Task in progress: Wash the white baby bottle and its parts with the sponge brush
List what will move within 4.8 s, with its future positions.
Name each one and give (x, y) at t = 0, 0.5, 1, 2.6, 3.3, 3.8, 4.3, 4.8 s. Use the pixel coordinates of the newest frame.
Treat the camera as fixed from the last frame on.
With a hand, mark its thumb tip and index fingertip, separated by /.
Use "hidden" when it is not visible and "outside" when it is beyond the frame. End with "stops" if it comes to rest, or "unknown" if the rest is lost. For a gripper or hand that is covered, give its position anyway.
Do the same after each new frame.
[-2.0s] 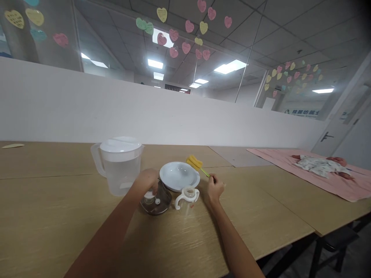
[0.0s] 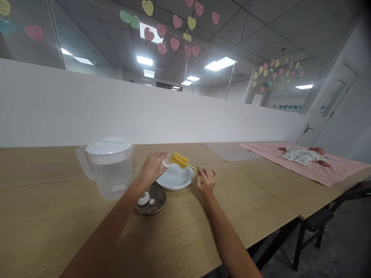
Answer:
yellow sponge brush with green handle: (189, 165) (182, 173) (189, 171) (194, 176) stops
clear baby bottle with white handles: (161, 164) (163, 166) (161, 164) (187, 206) stops
clear nipple with weighted straw: (152, 199) (152, 199) (152, 199) (152, 199) (152, 199) (154, 191) (152, 185) (156, 176)
left hand: (166, 167)/(169, 155) (165, 170)/(174, 165) (164, 167)/(173, 162) (175, 191)/(175, 182) (153, 194)/(153, 193) (156, 188)/(152, 188) (155, 179)/(157, 180) (156, 175)/(155, 177)
right hand: (199, 174)/(195, 169) (190, 178)/(186, 173) (200, 175)/(196, 172) (195, 181)/(196, 182) (206, 178)/(201, 170) (205, 177)/(200, 170) (204, 176)/(200, 170) (203, 172)/(200, 169)

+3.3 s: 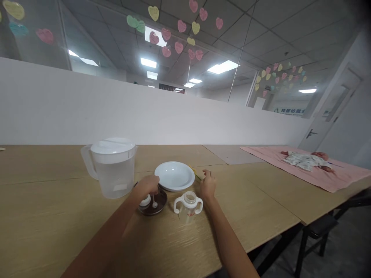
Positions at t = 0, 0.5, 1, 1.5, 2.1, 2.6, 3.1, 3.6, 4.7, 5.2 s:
clear nipple with weighted straw: (154, 199) (156, 191) (154, 185) (158, 177) (174, 161) (170, 172) (171, 171) (171, 171) (182, 174) (182, 173)
left hand: (155, 194)/(155, 193) (158, 188)/(154, 188) (157, 180)/(159, 180) (158, 175)/(157, 177) (171, 163)/(172, 162) (173, 172)/(175, 171) (172, 172)/(174, 170) (173, 172)/(174, 172) (179, 175)/(182, 176) (180, 173)/(184, 173)
right hand: (208, 180)/(203, 172) (206, 179)/(202, 172) (206, 178)/(202, 172) (205, 174)/(202, 171) (209, 171)/(202, 170) (211, 167)/(203, 172) (209, 167)/(202, 172) (204, 167)/(198, 171) (193, 170)/(186, 174) (189, 172)/(185, 170)

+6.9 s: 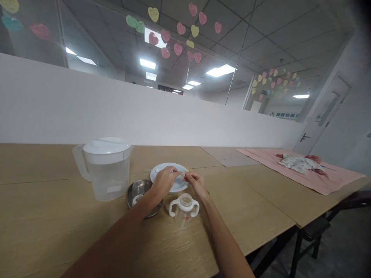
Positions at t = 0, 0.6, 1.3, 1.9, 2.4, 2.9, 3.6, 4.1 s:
clear nipple with weighted straw: (180, 175) (179, 171) (179, 169) (183, 174) (172, 176) (169, 181) (183, 164) (191, 173)
thin wire straw brush: (184, 175) (191, 171) (186, 169) (192, 177) (176, 181) stops
left hand: (175, 176)/(183, 175) (175, 175)/(183, 173) (177, 174)/(183, 172) (181, 176)/(185, 178) (169, 175)/(174, 177) (168, 180)/(171, 182) (185, 170)/(184, 167) (192, 181)/(194, 178)
right hand: (187, 174)/(186, 175) (203, 169)/(201, 172) (201, 167)/(195, 168) (207, 171)/(206, 174) (206, 172)/(203, 176) (205, 171)/(200, 174) (200, 171)/(195, 175) (197, 172)/(194, 180)

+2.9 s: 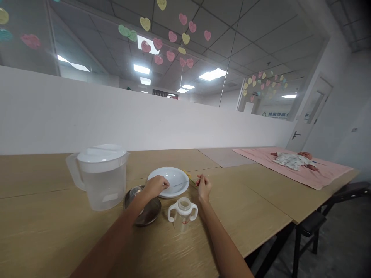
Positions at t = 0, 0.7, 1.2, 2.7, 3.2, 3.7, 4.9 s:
clear baby bottle with white handles: (183, 214) (183, 214) (183, 214) (177, 210) (176, 209) (176, 209) hidden
white screw collar ring: (135, 208) (135, 208) (135, 208) (135, 208) (135, 208) (135, 211) (194, 191)
clear nipple with weighted straw: (167, 185) (180, 168) (188, 177) (181, 195) (177, 198) (177, 198) hidden
left hand: (166, 185)/(169, 187) (182, 174)/(181, 171) (189, 184)/(190, 181) (182, 198)/(181, 204) (163, 189)/(160, 194) (143, 204)/(141, 200) (198, 201)/(197, 202)
right hand: (202, 174)/(198, 177) (197, 174)/(193, 178) (195, 175)/(192, 183) (192, 176)/(188, 180) (193, 175)/(188, 180) (198, 175)/(193, 179) (198, 190)/(197, 190)

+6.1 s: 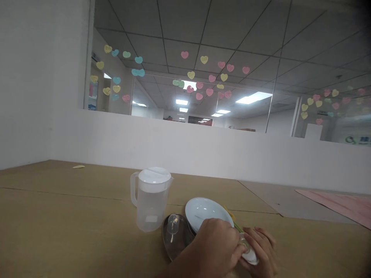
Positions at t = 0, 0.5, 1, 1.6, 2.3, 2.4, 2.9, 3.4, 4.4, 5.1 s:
clear baby bottle with white handles: hidden (221, 259) (219, 255) (217, 252) (216, 250) (217, 249) (216, 250) (216, 249) (219, 250) (221, 251)
white screw collar ring: (249, 253) (251, 242) (230, 243) (226, 239) (224, 236) (225, 235) (226, 237) stops
clear nipple with weighted straw: (243, 242) (251, 233) (227, 233) (225, 229) stops
left hand: (246, 251)/(233, 253) (226, 242)/(220, 228) unknown
right hand: (238, 244)/(241, 240) (243, 236)/(245, 230) (228, 239)/(226, 230) (226, 237)/(225, 229) (230, 236)/(224, 227) (231, 236)/(225, 229) (225, 232)/(222, 231) unknown

